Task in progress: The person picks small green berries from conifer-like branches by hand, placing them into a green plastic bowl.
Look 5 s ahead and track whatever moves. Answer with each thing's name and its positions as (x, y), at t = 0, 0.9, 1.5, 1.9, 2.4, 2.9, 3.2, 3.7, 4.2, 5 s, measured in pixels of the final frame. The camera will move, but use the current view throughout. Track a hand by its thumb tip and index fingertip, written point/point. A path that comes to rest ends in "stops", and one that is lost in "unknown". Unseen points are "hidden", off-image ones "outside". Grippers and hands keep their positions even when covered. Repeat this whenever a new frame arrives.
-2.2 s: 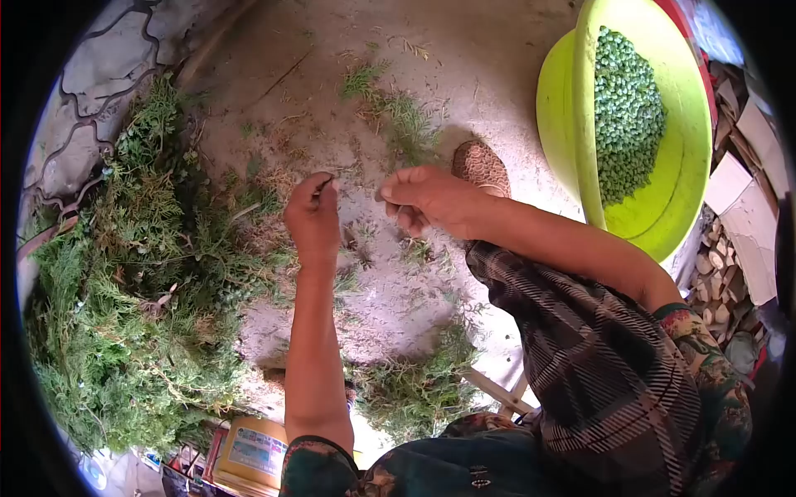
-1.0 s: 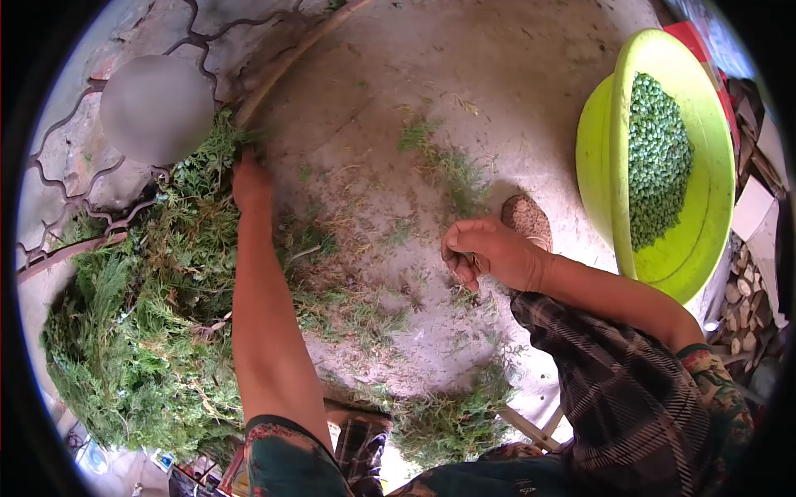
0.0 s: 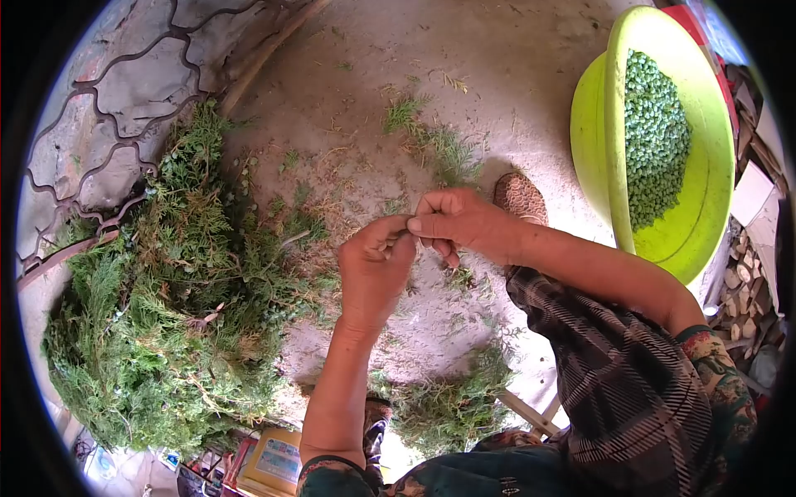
handful of small green berries: hidden hidden hidden hidden hidden hidden hidden (465, 216) (471, 218) (461, 237)
left hand: (410, 235)/(418, 224) (265, 177)/(259, 173) (251, 167)/(238, 167) (377, 218)/(372, 197) (252, 160)/(247, 159) (244, 160)/(234, 165) (244, 166)/(248, 172) (267, 195)/(260, 194) (237, 186)/(228, 187) (267, 212)/(261, 207)
right hand: (416, 227)/(429, 236) (441, 200)/(432, 217) (439, 214)/(435, 228) (438, 197)/(427, 213) (617, 159)/(614, 200) (550, 138)/(540, 98) (461, 237)/(447, 225) (455, 199)/(452, 216) (458, 201)/(455, 217) (442, 218)/(443, 238)

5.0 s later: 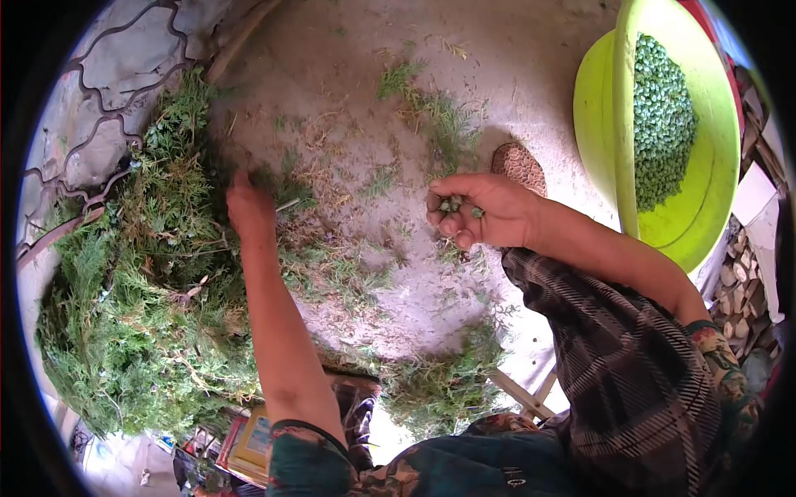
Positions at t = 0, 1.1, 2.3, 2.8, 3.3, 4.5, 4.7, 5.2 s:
conifer branch with green berries: hidden hidden (127, 396) (130, 491) hidden hidden hidden hidden
left hand: (253, 181)/(247, 175) (415, 303)/(419, 283) (163, 434)/(164, 432) outside outside outside outside unknown
right hand: (436, 185)/(436, 206) (661, 93)/(650, 119) (614, 215)/(600, 173) unknown

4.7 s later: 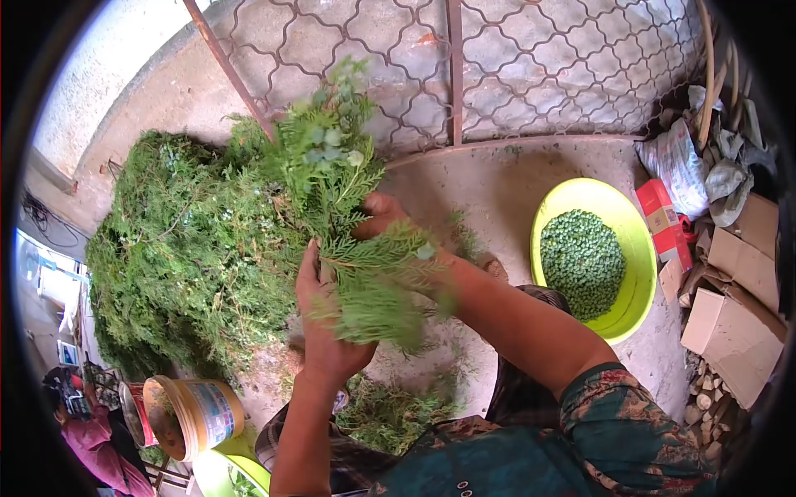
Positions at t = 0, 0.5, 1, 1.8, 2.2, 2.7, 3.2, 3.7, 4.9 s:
conifer branch with green berries: (333, 205) (335, 203) (284, 225) (267, 223) (284, 233) (269, 239) (272, 237) (276, 237) (309, 266)
left hand: (384, 308)/(364, 260) (328, 296)/(316, 255) (303, 262)/(296, 248) (285, 277)/(277, 263) (293, 292)/(276, 267) (263, 283)/(243, 271) (271, 277)/(269, 285) (246, 279)/(258, 285) (301, 285)/(304, 278)
right hand: (353, 219)/(333, 212) (343, 223)/(327, 195) (316, 257)/(306, 245) (311, 240)/(315, 227) (315, 253)/(319, 239) (339, 255)/(332, 242) (344, 251)/(340, 249) (369, 188)/(380, 207) (328, 263)/(322, 240)

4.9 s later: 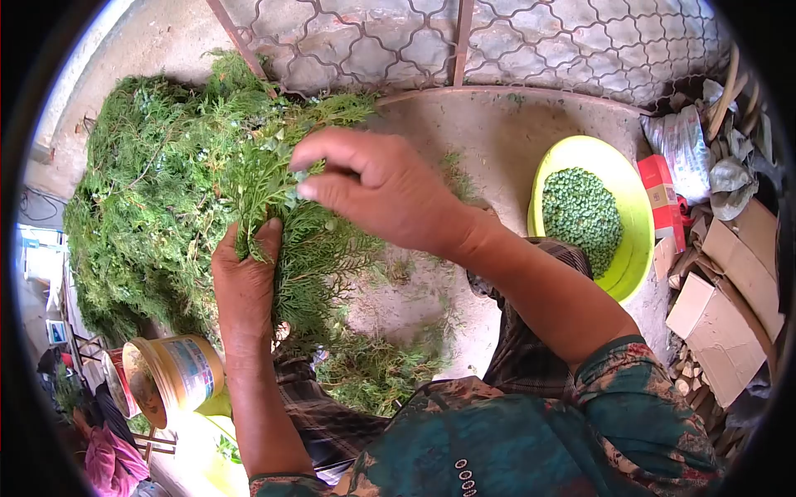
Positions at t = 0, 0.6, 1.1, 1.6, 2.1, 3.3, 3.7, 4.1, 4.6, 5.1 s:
conifer branch with green berries: (286, 199) (289, 196) (291, 196) (291, 195) (296, 174) (268, 156) (232, 170) (288, 169) (276, 175) (281, 180)
left hand: (275, 222)/(279, 214) (274, 223)/(276, 215) (283, 220)/(286, 213) (282, 215)/(285, 208) (287, 221)/(282, 221) (252, 207)/(248, 195) (215, 210)/(204, 201) (260, 219)/(246, 203) (237, 225)/(221, 202) (240, 229)/(235, 221)
right hand: (309, 191)/(303, 161) (319, 175)/(305, 152) (315, 184)/(299, 162) (350, 147)/(344, 162) (296, 198)/(306, 198) (309, 232)/(336, 209) (348, 178)/(343, 181) (302, 213)/(305, 233) (334, 230)/(336, 246) (306, 215)/(316, 243)

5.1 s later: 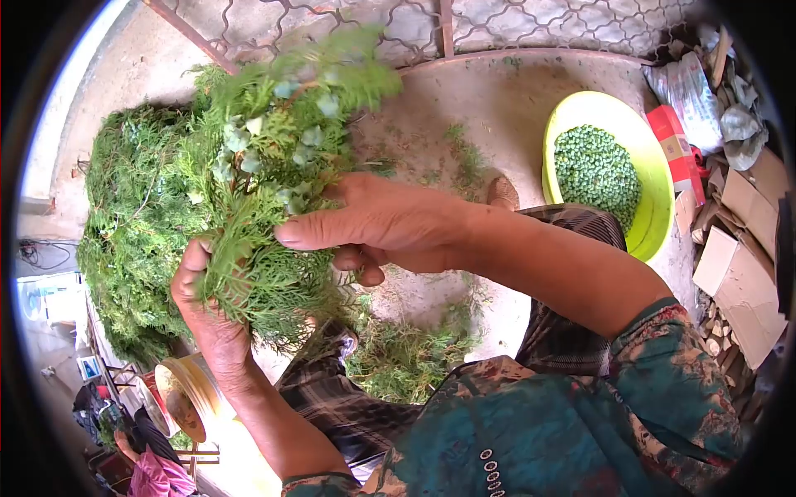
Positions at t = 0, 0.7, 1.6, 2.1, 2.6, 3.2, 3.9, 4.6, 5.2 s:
conifer branch with green berries: (267, 186) (263, 193) (254, 192) (310, 185) (294, 211) (275, 193) (259, 224) (251, 251) (239, 275)
left hand: (233, 245)/(228, 236) (227, 243)/(207, 226) (213, 255)/(192, 243) (262, 255)/(255, 240) (246, 259)/(236, 251) (248, 221)/(239, 215) (226, 228)/(225, 223) (208, 264)/(209, 247) (199, 288)/(198, 280)
right hand: (285, 224)/(307, 249) (313, 233)/(333, 258) (629, 53)/(609, 62) (400, 206)/(406, 233) (345, 257)/(355, 256) (327, 211)/(336, 213) (383, 163)/(382, 169) (480, 263)/(483, 255) (484, 278)/(486, 269)

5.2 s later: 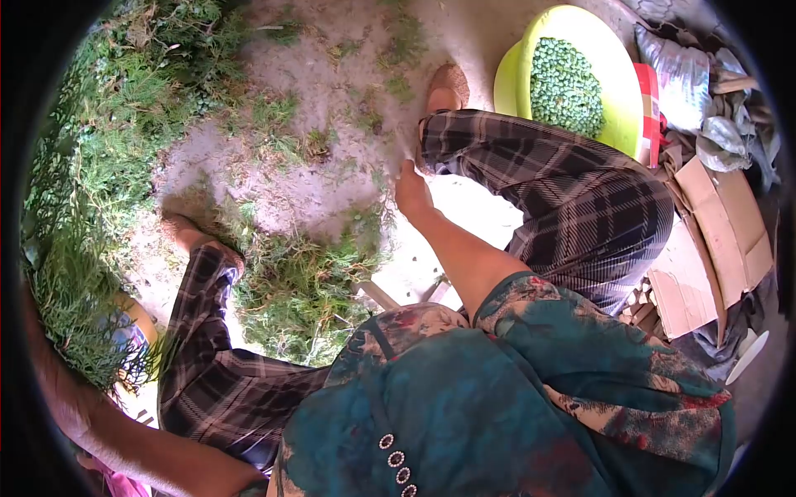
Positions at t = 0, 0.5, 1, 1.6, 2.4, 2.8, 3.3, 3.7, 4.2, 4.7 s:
conifer branch with green berries: (72, 242) (80, 269) (84, 285) (77, 280) (127, 209) (86, 216) (89, 216) (66, 212) (45, 199) (63, 202)
left hand: (35, 298)/(35, 276) (49, 302)/(48, 279) (58, 281)/(58, 257) unknown
right hand: (402, 183)/(405, 172) (359, 165)/(355, 165) (363, 228)/(365, 215) (298, 188)/(304, 190) (112, 123)/(93, 158) (257, 28)/(261, 32) (135, 209)/(150, 226) (194, 56)/(201, 77) (89, 272)/(108, 240) (92, 203)/(116, 205)

